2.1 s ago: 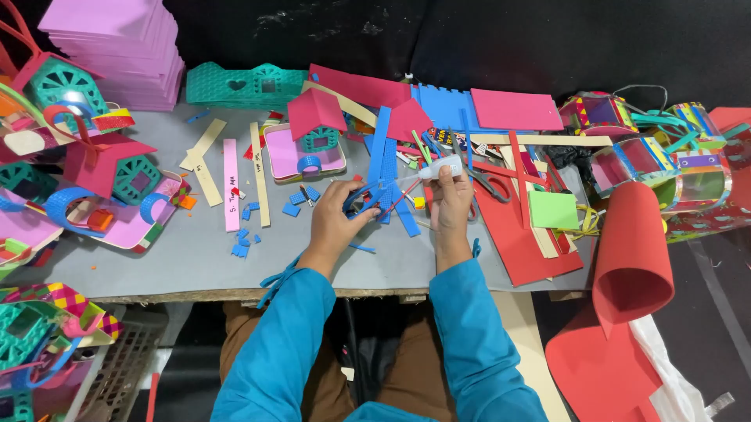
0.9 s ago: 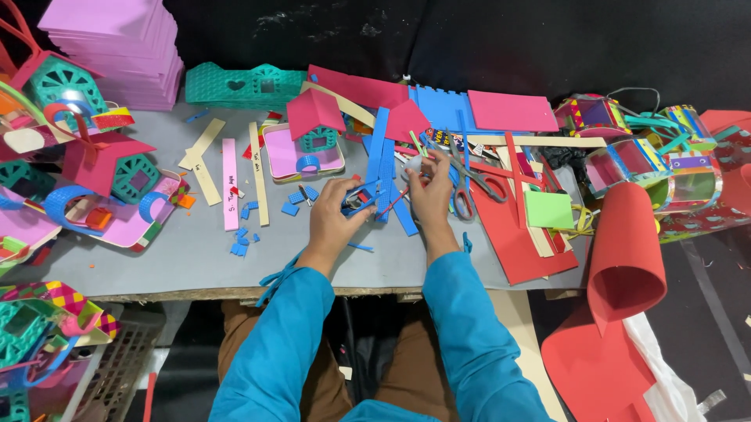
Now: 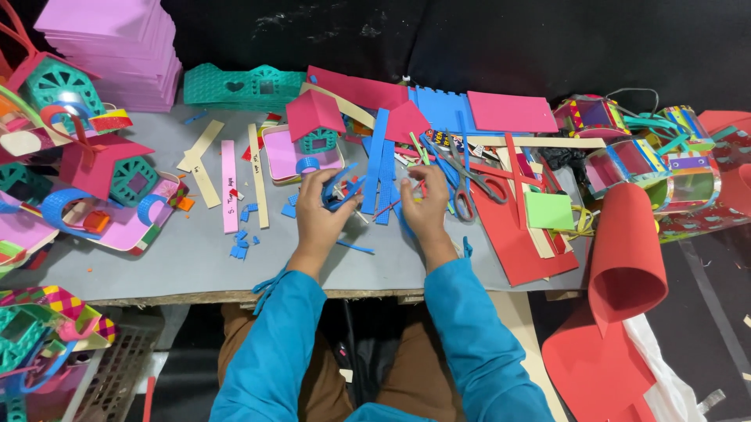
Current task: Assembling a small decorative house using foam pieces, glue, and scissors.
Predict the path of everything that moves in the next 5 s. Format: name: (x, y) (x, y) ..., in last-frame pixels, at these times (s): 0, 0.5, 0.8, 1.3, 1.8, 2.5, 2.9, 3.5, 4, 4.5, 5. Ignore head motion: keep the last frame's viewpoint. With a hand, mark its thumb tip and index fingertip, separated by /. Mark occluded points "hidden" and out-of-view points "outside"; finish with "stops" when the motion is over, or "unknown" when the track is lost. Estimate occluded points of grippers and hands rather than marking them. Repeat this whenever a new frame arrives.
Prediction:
blue foam arch with small swing: (340, 188) (293, 166) (287, 164) (317, 189) (317, 180) (309, 157) (299, 147) (295, 149) (296, 152) stops
red-roofed teal house on pink base: (306, 142) (311, 137) (323, 147) (328, 160) (305, 157) stops
left hand: (361, 196)/(339, 172) (314, 178)/(286, 148) (306, 177)/(278, 146) (319, 189)/(315, 155) (310, 194)/(308, 144) (291, 177)/(292, 161) (287, 165)/(281, 150) (284, 167)/(278, 144) stops
right hand: (403, 178)/(406, 169) (342, 183)/(335, 174) (350, 189)/(346, 187) (364, 180)/(365, 157) (335, 173)/(336, 168) (324, 170)/(324, 151) (313, 157)/(306, 136) (312, 156)/(307, 143) stops

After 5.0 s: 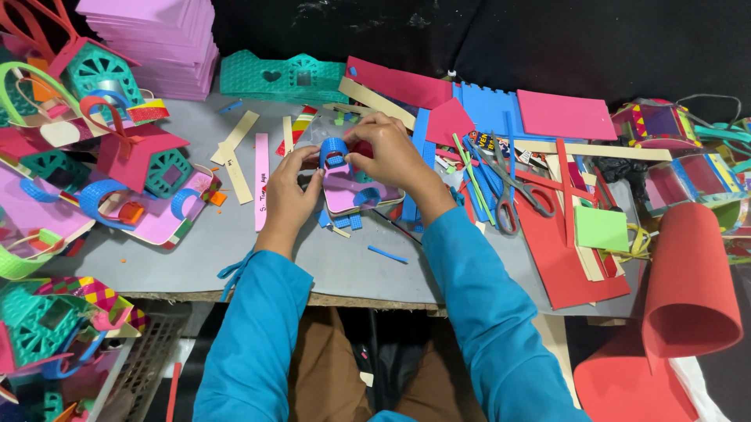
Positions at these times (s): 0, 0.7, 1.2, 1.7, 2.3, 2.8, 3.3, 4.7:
red-roofed teal house on pink base: (358, 175) (358, 175) (358, 175) (358, 175) (358, 175) (358, 175) (358, 175) (380, 164)
right hand: (350, 156)/(346, 144) (353, 160)/(347, 148) (351, 161)/(347, 149) (350, 160)/(348, 150) (349, 161)/(347, 149) (349, 162)/(347, 151) (349, 161)/(356, 121) (397, 193)/(396, 189)

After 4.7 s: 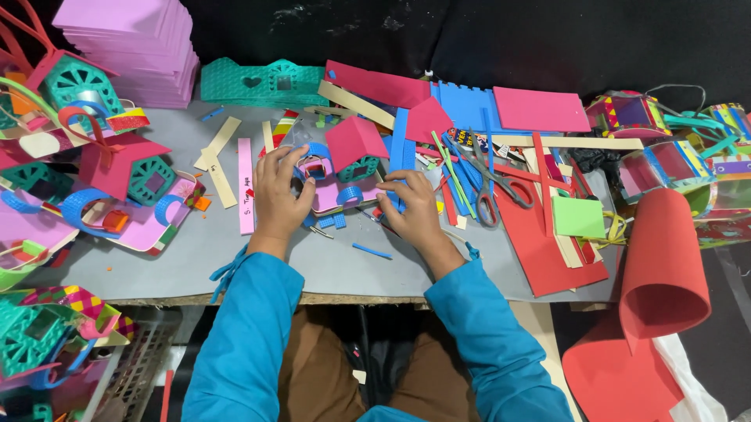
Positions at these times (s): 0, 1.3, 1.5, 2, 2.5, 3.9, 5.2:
left hand: (309, 179)/(305, 148) (299, 170)/(294, 156) (297, 171)/(293, 155) (322, 181)/(292, 151) (318, 177)/(302, 159) (309, 177)/(285, 149) (298, 175)/(293, 163)

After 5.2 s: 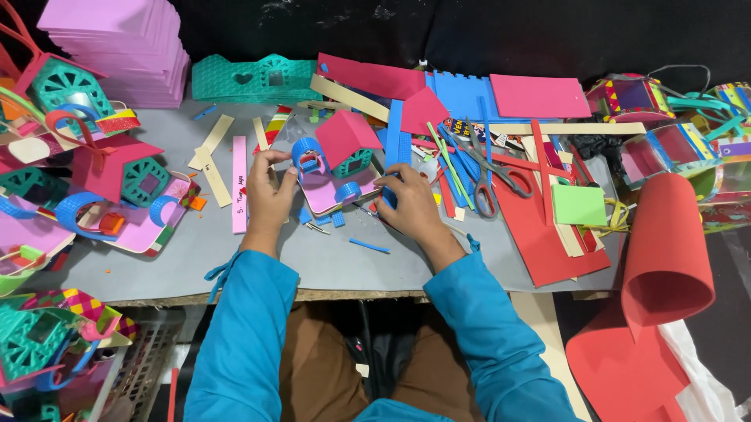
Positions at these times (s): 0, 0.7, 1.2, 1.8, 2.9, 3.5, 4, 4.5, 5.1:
blue foam arch with small swing: (307, 154) (299, 155) (312, 196) (324, 199) (331, 175) (342, 179) (348, 180) (353, 161) (331, 164)
red-roofed teal house on pink base: (343, 159) (336, 159) (333, 178) (326, 163) (302, 142) (307, 145) (306, 149) (299, 144) (316, 142)
left hand: (292, 170)/(286, 157) (296, 168)/(280, 149) (267, 164)/(279, 150) (288, 176)/(283, 145) (294, 167)/(262, 130) (298, 178)/(265, 138) (302, 179)/(269, 143) (296, 172)/(259, 142) (304, 168)/(300, 165)
right hand: (378, 200)/(377, 185) (383, 185)/(376, 180) (383, 179)/(376, 173) (366, 161)/(357, 158) (334, 180)/(340, 163) (348, 169)/(338, 166) (345, 170)/(350, 168) (370, 156)/(369, 160) (341, 176)/(343, 151)

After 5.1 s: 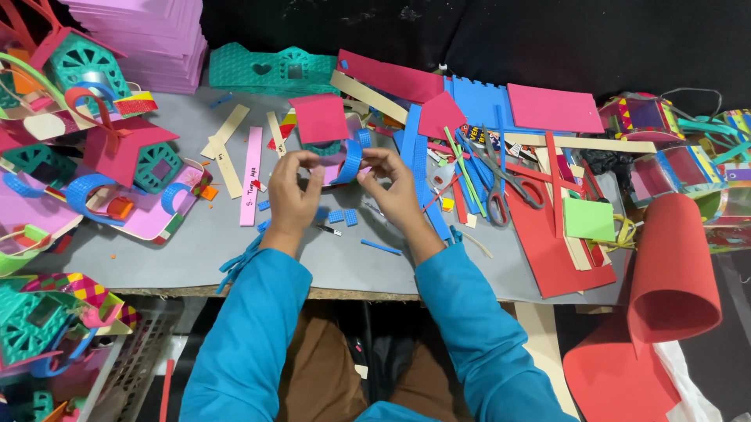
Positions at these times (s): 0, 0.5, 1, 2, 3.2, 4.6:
small white glue bottle: (441, 177) (441, 177) (441, 177) (441, 177) (441, 177) (441, 157)
blue foam arch with small swing: (350, 163) (342, 172) (344, 173) (321, 171) (323, 173) (329, 207)
left hand: (323, 165)/(318, 161) (329, 185)/(339, 165) (333, 178)/(335, 186) (317, 164)/(323, 152) (319, 163)/(320, 155) (336, 201)/(333, 194)
right hand: (358, 175)/(362, 150) (343, 196)/(338, 186) (363, 175)/(363, 149) (364, 168)/(355, 159) (480, 172)/(495, 140) (421, 161)/(435, 150)

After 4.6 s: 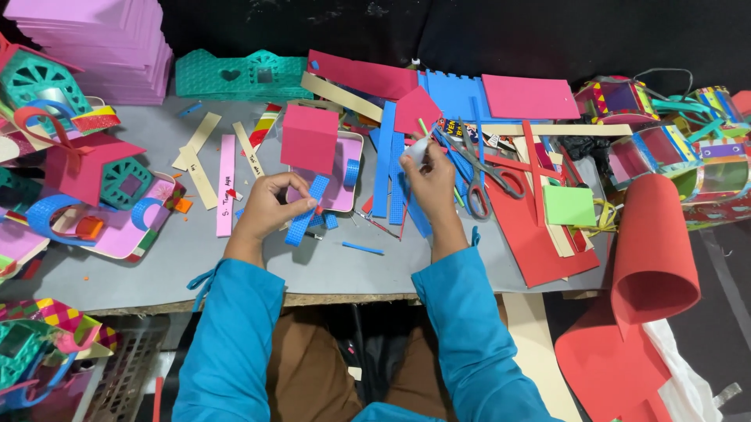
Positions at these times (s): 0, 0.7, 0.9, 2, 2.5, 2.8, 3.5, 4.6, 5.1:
small white glue bottle: (417, 152) (400, 160) (400, 160) (395, 165) (400, 164) (398, 164) (399, 164) (428, 145) (428, 159)
left hand: (314, 203)/(311, 197) (315, 185)/(315, 172) (317, 187)/(317, 173) (321, 189)/(325, 176) (319, 189)/(322, 175) (319, 187)/(322, 174) (320, 188)/(322, 174) (316, 193)/(313, 170) (315, 194)/(310, 166)
right hand: (398, 157)/(411, 145) (390, 162)/(396, 146) (388, 165)/(396, 145) (386, 168)/(389, 155) (389, 166)/(392, 154) (387, 167)/(391, 156) (388, 167)/(392, 159) (423, 149)/(444, 137) (422, 166)/(439, 140)

